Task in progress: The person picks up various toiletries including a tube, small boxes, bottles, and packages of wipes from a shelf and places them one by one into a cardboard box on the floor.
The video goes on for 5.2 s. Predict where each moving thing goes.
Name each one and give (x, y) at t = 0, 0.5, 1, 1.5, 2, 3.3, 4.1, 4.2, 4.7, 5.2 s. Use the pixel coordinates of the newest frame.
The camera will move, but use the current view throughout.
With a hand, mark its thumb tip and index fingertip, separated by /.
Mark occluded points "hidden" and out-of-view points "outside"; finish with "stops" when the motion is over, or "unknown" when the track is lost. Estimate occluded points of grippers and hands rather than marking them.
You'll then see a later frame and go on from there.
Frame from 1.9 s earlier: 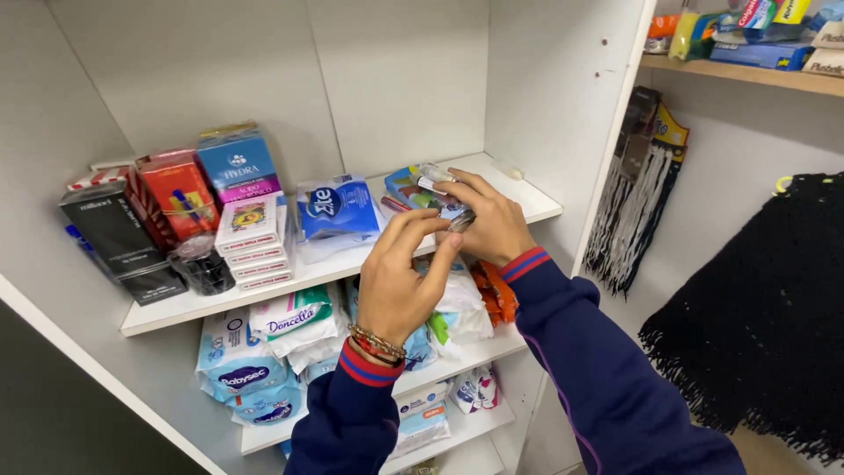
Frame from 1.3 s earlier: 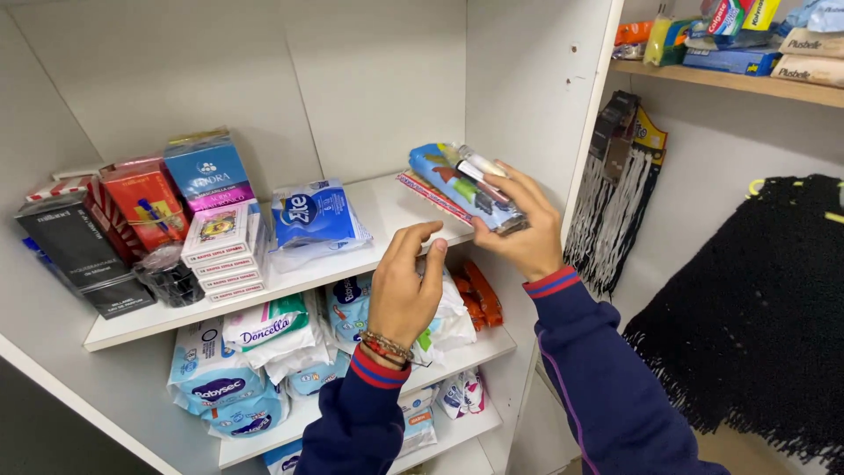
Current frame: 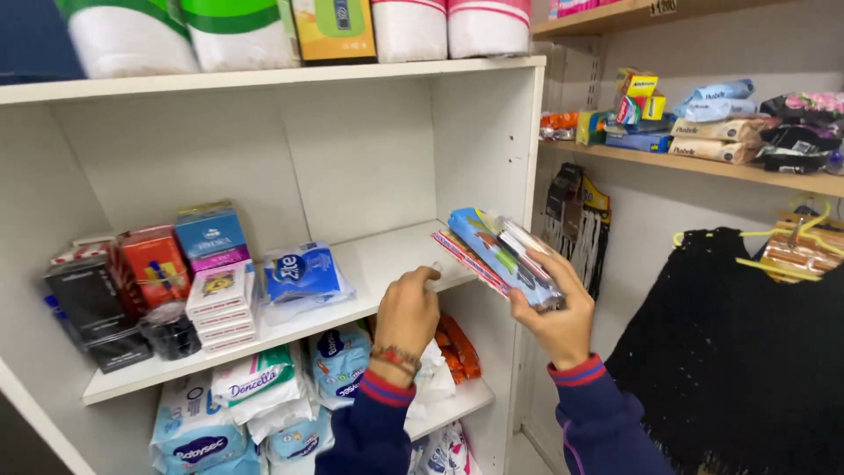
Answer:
bundle of flat colorful packets: (501, 257) (539, 373) outside outside outside outside stops
small clear bottle: (434, 269) (469, 394) outside outside hidden hidden hidden hidden hidden hidden
blue Elite tissue pack: (302, 277) (302, 277) (302, 277) (302, 277) (302, 277) (302, 277) (302, 277) (302, 277) (300, 275) (343, 357)
left hand: (427, 295)/(439, 277) (491, 410)/(471, 356) outside outside outside outside (376, 436)/(340, 380) (352, 433)/(285, 367) (318, 425)/(316, 388) (304, 402)/(312, 362)
right hand: (510, 290)/(531, 253) (574, 407)/(584, 364) outside outside outside outside (367, 394)/(358, 370) (336, 375)/(331, 341) (313, 313)/(312, 287) (382, 395)/(368, 375)

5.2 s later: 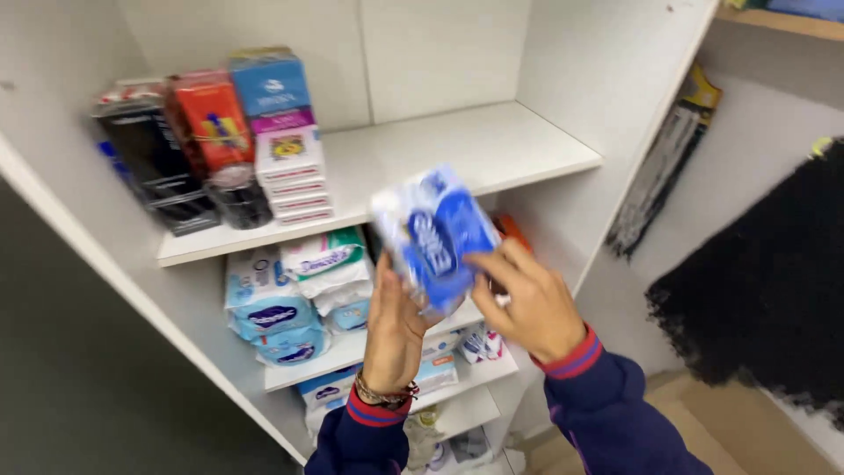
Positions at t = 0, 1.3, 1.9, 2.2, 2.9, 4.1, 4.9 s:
blue Elite tissue pack: (435, 237) outside outside stops
stack of white playing card boxes: (293, 174) (293, 174) (293, 174) (293, 174) (293, 174) (312, 166) (329, 165)
black jar in clear wrap: (240, 198) (240, 198) (240, 198) (240, 198) (240, 198) (237, 187) (269, 187)
left hand: (401, 277)/(396, 241) outside (578, 380)/(568, 395) (460, 321)/(464, 305) (325, 238)/(255, 195) (286, 196)/(242, 166) (304, 195)/(270, 163)
right hand: (479, 278)/(465, 258) outside (557, 395)/(547, 381) (454, 321)/(444, 293) (276, 214)/(272, 146) (301, 194)/(306, 147) (328, 170)/(332, 143)

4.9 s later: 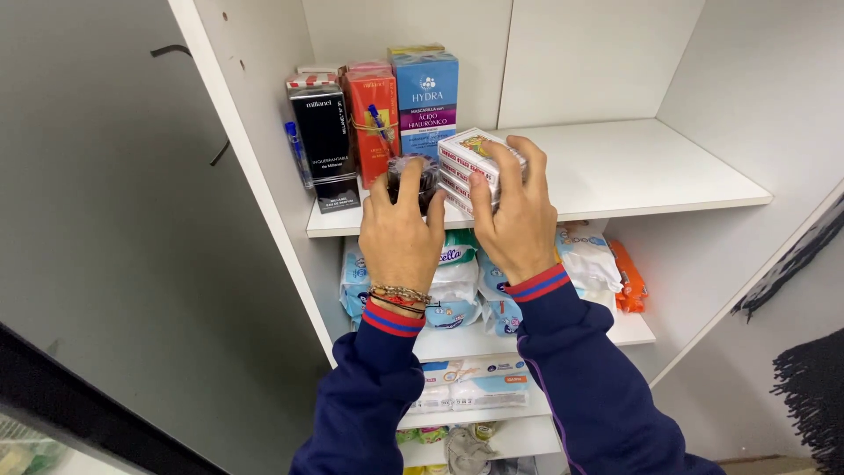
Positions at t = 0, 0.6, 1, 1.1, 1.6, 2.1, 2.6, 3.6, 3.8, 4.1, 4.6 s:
stack of white playing card boxes: (477, 169) (484, 169) (489, 168) (487, 170) (492, 178) (662, 245) outside outside outside outside outside
black jar in clear wrap: (411, 182) (414, 188) (418, 191) (418, 190) (422, 192) (560, 229) outside outside outside outside outside
left hand: (440, 194)/(418, 160) (443, 200)/(424, 165) (447, 204)/(425, 166) (449, 205)/(428, 167) (452, 205)/(428, 168) (581, 263)/(565, 216) outside outside outside outside outside
right hand: (475, 174)/(483, 148) (466, 195)/(487, 152) (475, 190)/(498, 142) (469, 205)/(495, 146) (477, 211)/(502, 157) (625, 281)/(688, 237) outside outside outside outside outside

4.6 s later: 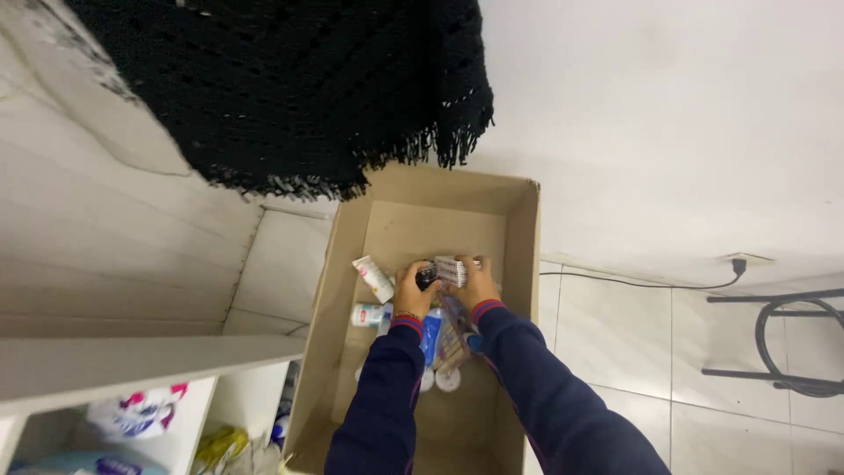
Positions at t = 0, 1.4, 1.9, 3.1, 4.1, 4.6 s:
stack of white playing card boxes: (451, 272) (465, 251) stops
left hand: (441, 275)/(426, 256) (359, 321)/(334, 285) outside unknown
right hand: (444, 284)/(454, 255) (365, 311)/(356, 301) outside unknown

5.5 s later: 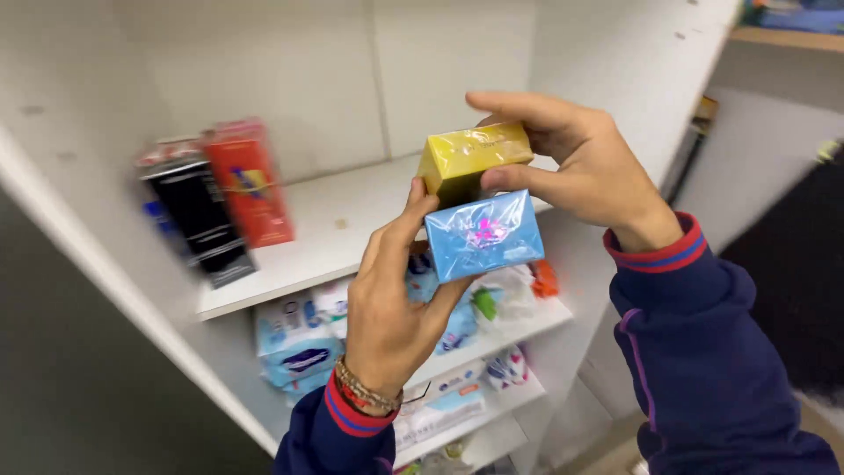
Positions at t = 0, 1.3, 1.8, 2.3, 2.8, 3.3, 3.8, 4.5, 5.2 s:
blue Hydra box: (484, 235) outside outside (721, 453) (731, 467) (752, 459) stops
yellow-gold box: (472, 158) outside outside (734, 439) (738, 448) (760, 443) stops
red and pink boxes banded together: (248, 185) (248, 185) (248, 185) (248, 185) (248, 185) (248, 185) (248, 185) (248, 185) (270, 166)
left hand: (474, 268)/(426, 198) outside outside outside outside (799, 452)/(780, 404) (698, 356)/(659, 298) (360, 311)/(304, 254) (324, 336)/(299, 289)
right hand: (484, 179)/(473, 111) outside outside (716, 467)/(743, 437) outside/(753, 445) (776, 450)/(782, 413) (671, 374)/(666, 345) (285, 191)/(266, 132) (257, 164)/(252, 122)

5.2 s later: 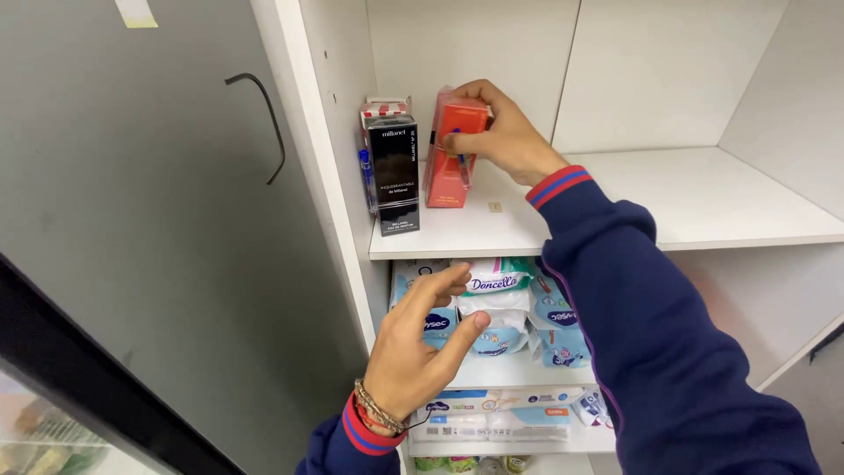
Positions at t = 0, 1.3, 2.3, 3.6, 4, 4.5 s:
red and pink boxes banded together: (455, 149) outside outside outside outside hidden
left hand: (483, 317)/(468, 267) outside outside outside outside (735, 444)/(724, 376)
right hand: (445, 145)/(451, 106) outside outside outside outside (725, 461)/(718, 413)

